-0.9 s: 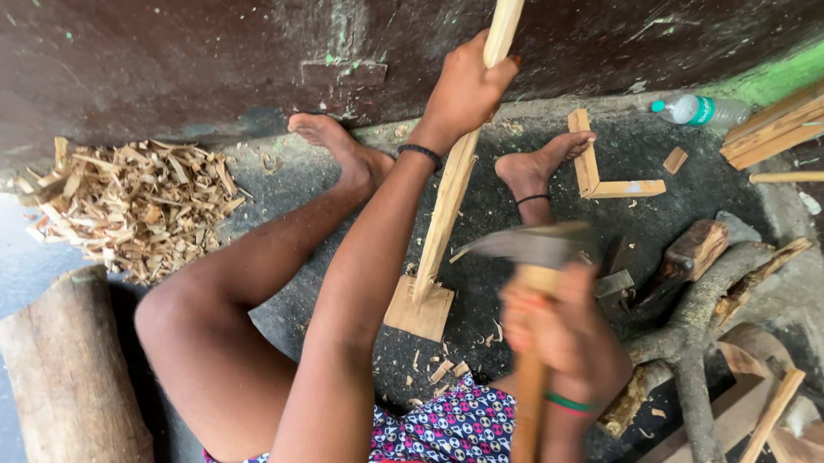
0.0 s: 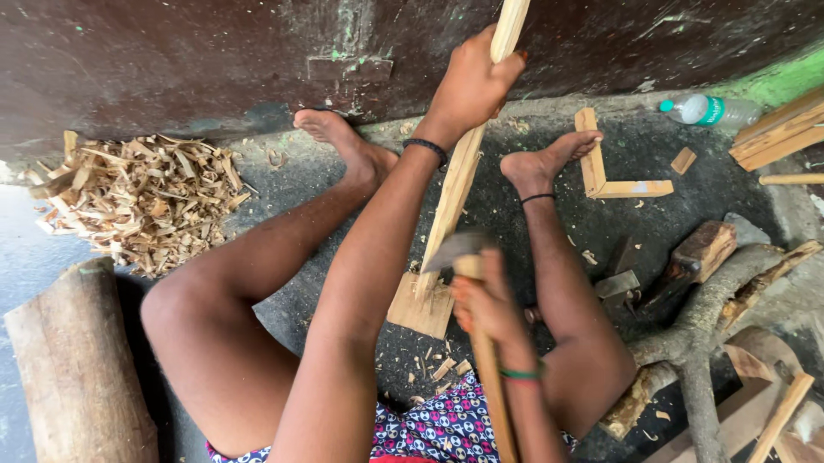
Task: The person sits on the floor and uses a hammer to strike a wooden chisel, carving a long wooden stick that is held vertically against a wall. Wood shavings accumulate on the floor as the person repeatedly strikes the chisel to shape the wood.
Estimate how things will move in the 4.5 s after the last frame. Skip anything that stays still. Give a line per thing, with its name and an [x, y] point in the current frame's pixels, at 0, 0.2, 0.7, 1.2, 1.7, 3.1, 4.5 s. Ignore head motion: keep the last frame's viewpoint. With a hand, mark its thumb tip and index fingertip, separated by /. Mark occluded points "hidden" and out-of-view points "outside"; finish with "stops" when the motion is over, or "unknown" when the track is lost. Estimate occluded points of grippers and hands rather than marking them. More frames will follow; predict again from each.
wooden-handled metal adze (hammer-like tool): [479, 322] [475, 334] [527, 320] [565, 305] [474, 323] [483, 329] [548, 337]
left hand: [517, 55]/[508, 51] [515, 52]/[503, 44] [517, 54]/[510, 57] [521, 50]/[513, 53] [517, 55]/[510, 56] [523, 66]/[517, 68] [520, 51]/[513, 57]
right hand: [470, 288]/[477, 263] [460, 292]/[474, 253] [518, 291]/[511, 281] [546, 276]/[539, 277] [458, 280]/[476, 239] [468, 292]/[476, 259] [536, 322]/[575, 264]

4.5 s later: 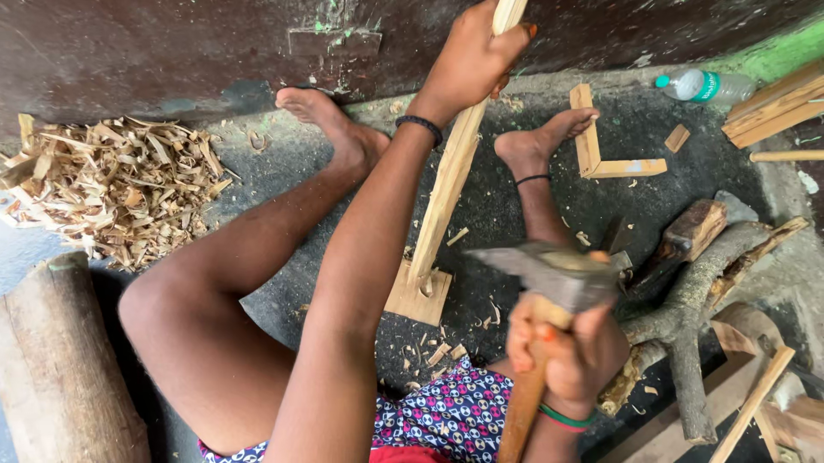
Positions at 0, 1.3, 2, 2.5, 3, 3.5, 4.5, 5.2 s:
long pale wooden stick: [463, 139] [468, 135] [459, 138] [484, 121] [471, 144] [467, 153] stops
wooden-handled metal adze (hammer-like tool): [543, 334] [491, 323] [462, 336] [465, 317] [488, 317] [459, 333] [476, 336] [448, 342]
left hand: [526, 28]/[517, 35] [532, 26]/[524, 30] [523, 36]/[513, 46] [514, 98]/[520, 77] [513, 88]/[510, 81] [512, 93]/[513, 67] [500, 91]/[502, 65] [504, 88]/[498, 70]
right hand: [532, 320]/[572, 259] [477, 289]/[496, 249] [446, 291]/[461, 250] [451, 282]/[467, 241] [472, 281]/[500, 229] [445, 285]/[460, 245] [467, 286]/[486, 251] [429, 303]/[443, 260]

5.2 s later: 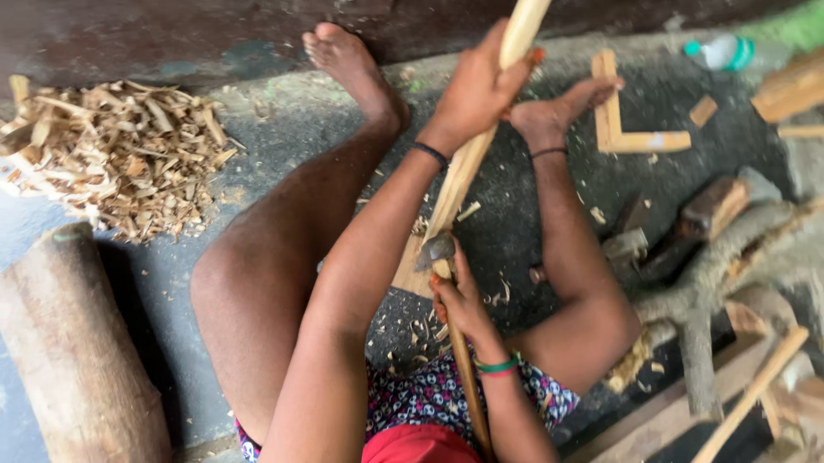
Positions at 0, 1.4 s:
wooden-handled metal adze (hammer-like tool): [455, 322] [552, 299]
right hand: [436, 282]/[450, 238] [548, 258]/[587, 204]

